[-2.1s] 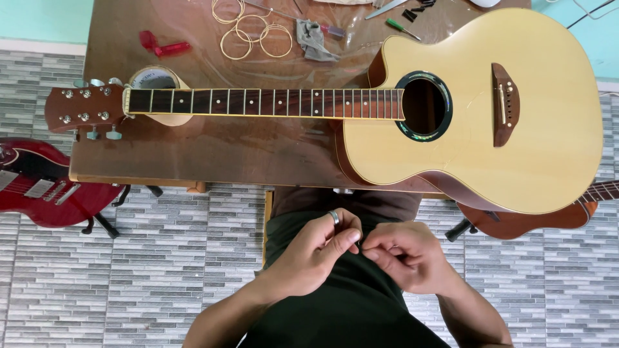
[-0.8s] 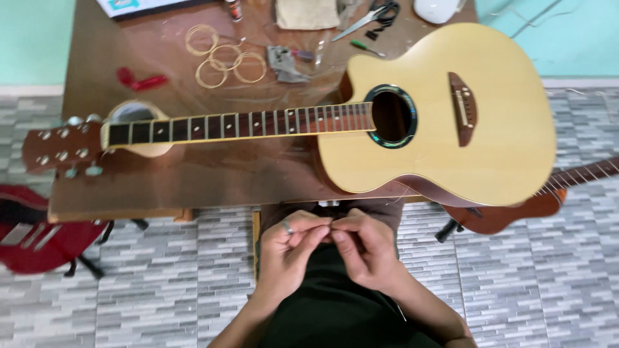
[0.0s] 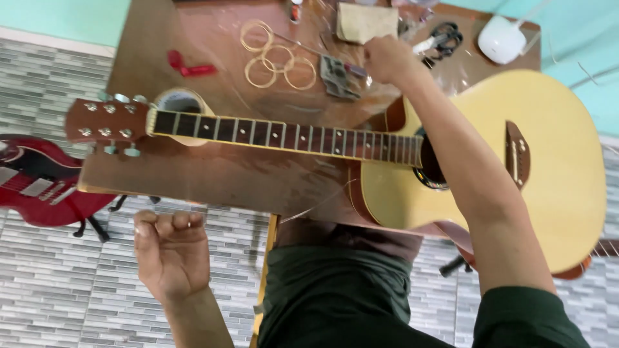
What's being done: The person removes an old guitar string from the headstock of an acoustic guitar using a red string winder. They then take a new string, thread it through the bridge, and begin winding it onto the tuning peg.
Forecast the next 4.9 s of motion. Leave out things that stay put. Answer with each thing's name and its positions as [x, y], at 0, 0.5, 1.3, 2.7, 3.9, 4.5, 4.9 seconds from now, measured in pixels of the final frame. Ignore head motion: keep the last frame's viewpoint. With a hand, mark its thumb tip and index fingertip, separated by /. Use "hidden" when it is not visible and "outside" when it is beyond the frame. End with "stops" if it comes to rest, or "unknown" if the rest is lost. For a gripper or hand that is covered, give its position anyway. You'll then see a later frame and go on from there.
thin guitar string: [290, 218] [261, 186] [446, 130] [406, 135] hidden hidden [337, 161]
small green-handled tool: [421, 77] [415, 71] [562, 120] [538, 150] [495, 144] [505, 145] [540, 145]
left hand: [144, 228]/[153, 223] [129, 209]/[136, 207] [398, 138]/[399, 133] [316, 110]/[315, 112] unknown
right hand: [372, 59]/[369, 63] [416, 85]/[436, 76] [562, 120]/[567, 109] [537, 147]/[543, 143] [497, 138]/[503, 139] [506, 140]/[511, 138] [543, 141]/[548, 140]

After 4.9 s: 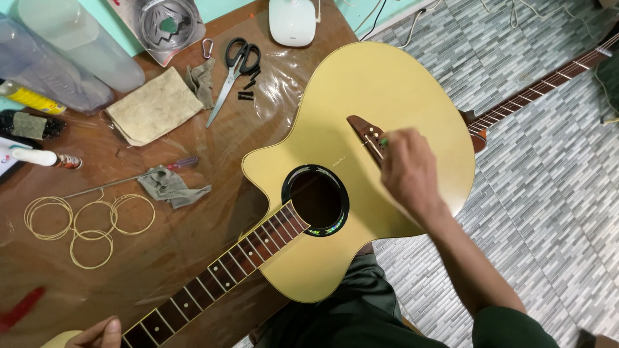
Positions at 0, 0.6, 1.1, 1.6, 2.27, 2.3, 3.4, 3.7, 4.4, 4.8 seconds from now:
thin guitar string: [247, 232] [252, 226] [245, 231] [243, 234] [240, 235] [241, 237] outside outside outside outside
small green-handled tool: [383, 142] [387, 125] [294, 84] [263, 107] [229, 133] stops
small bridge pin: [375, 134] [377, 124] [300, 90] [238, 92] [238, 92] [238, 92] hidden hidden hidden hidden
left hand: [116, 321]/[117, 319] [120, 322]/[115, 322] [113, 318]/[112, 320] [112, 322]/[110, 321] [97, 336]/[95, 335] [96, 341]/[94, 339] outside outside outside outside
right hand: [381, 144]/[384, 141] [376, 135]/[373, 123] [297, 89]/[298, 90] [252, 122]/[253, 118] [358, 147]/[355, 151] [363, 144]/[360, 147] outside [383, 346]/[374, 342] outside outside

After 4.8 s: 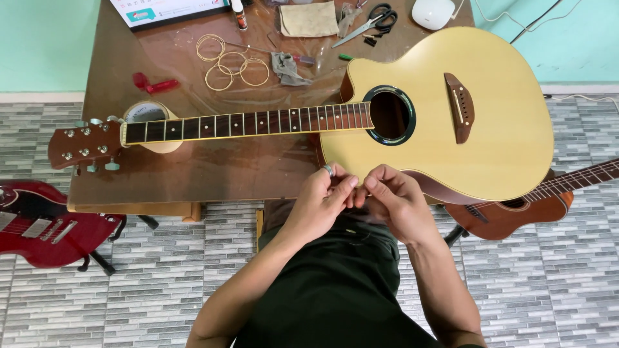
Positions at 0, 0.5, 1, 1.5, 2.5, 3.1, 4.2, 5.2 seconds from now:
thin guitar string: [360, 189] [356, 202] [353, 225] [359, 203] [365, 208] [369, 219] [361, 216] [345, 205]
left hand: [355, 178]/[356, 189] [332, 168]/[354, 197] [357, 216]/[358, 226] [360, 207]/[358, 206] [327, 201]/[328, 179] [362, 221]/[360, 200] [341, 192]/[355, 200] [332, 187]/[324, 178]
right hand: [367, 178]/[365, 187] [369, 186]/[371, 193] [365, 216]/[369, 218] [366, 199]/[369, 200] [375, 188]/[374, 189] [368, 215]/[367, 221] [374, 205]/[372, 205] [356, 205]/[357, 206]

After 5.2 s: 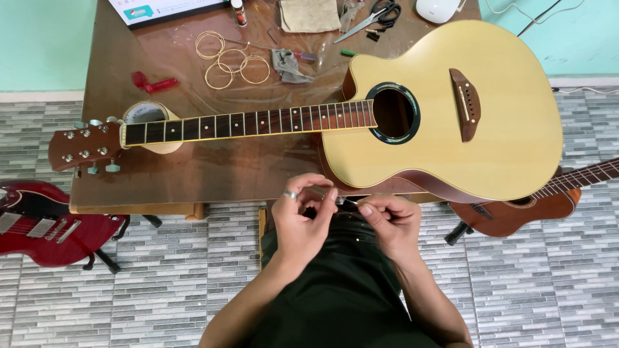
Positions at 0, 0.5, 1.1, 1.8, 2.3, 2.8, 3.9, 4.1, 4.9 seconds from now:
thin guitar string: [348, 208] [355, 214] [345, 216] [351, 221] [335, 213] [348, 207] [354, 209] [358, 211] [347, 215]
left hand: [334, 190]/[326, 181] [315, 180]/[345, 201] [337, 207]/[315, 160] [339, 223]/[344, 185] [330, 192]/[309, 169] [315, 205]/[331, 183] [325, 193]/[340, 187] [346, 216]/[352, 205] [343, 205]/[342, 202]
right hand: [359, 207]/[360, 208] [363, 208]/[365, 206] [354, 211]/[353, 211] [362, 217]/[362, 216] [354, 209]/[352, 208] [369, 201]/[363, 200] [366, 201]/[362, 199] [368, 203]/[366, 201] [350, 214]/[349, 214]

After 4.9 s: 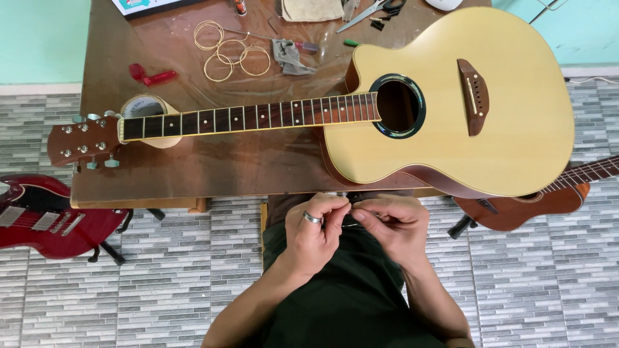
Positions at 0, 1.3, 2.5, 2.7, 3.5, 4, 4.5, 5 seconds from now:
thin guitar string: [350, 213] [357, 214] [349, 208] [350, 200] [355, 198] [354, 199] [330, 189] [296, 153]
left hand: [346, 202]/[346, 199] [340, 211]/[353, 219] [341, 206]/[350, 197] [338, 203]/[347, 194] [343, 200]/[350, 191] [337, 195]/[353, 193] [304, 177]/[317, 193] [233, 163]/[255, 173]
right hand: [353, 212]/[353, 211] [362, 214]/[362, 216] [355, 211]/[359, 214] [361, 201]/[360, 204] [367, 198]/[362, 190] [360, 201]/[355, 198] [338, 217]/[336, 178] [363, 200]/[351, 190]

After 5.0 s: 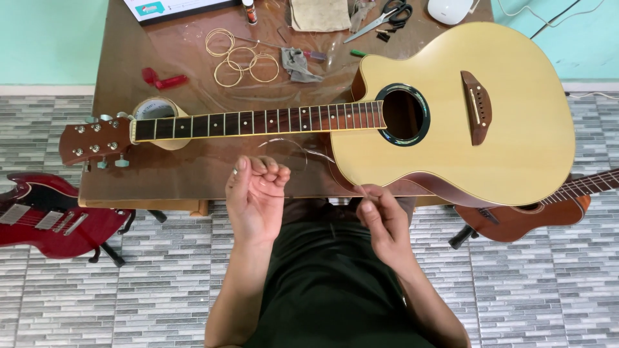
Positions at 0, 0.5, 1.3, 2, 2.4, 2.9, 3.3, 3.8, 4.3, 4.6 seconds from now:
thin guitar string: [305, 155] [334, 194] [336, 170] [351, 195] [321, 167] [347, 199] [351, 195] [350, 198] [334, 170] [349, 196]
left hand: [244, 162]/[265, 173] [327, 189]/[341, 194] [305, 179]/[320, 202] [349, 184]/[333, 210] [265, 159]/[284, 184] [342, 187]/[344, 195] [348, 163]/[346, 187] [341, 179]/[344, 194] [306, 161]/[311, 177] [322, 171]/[327, 186]
right hand: [369, 203]/[357, 192] [348, 219]/[334, 214] [360, 184]/[355, 175] [354, 199]/[350, 186] [372, 193]/[356, 185] [343, 221]/[344, 220] [352, 191]/[348, 177] [367, 179]/[360, 179] [364, 194]/[358, 189] [370, 171]/[370, 165]

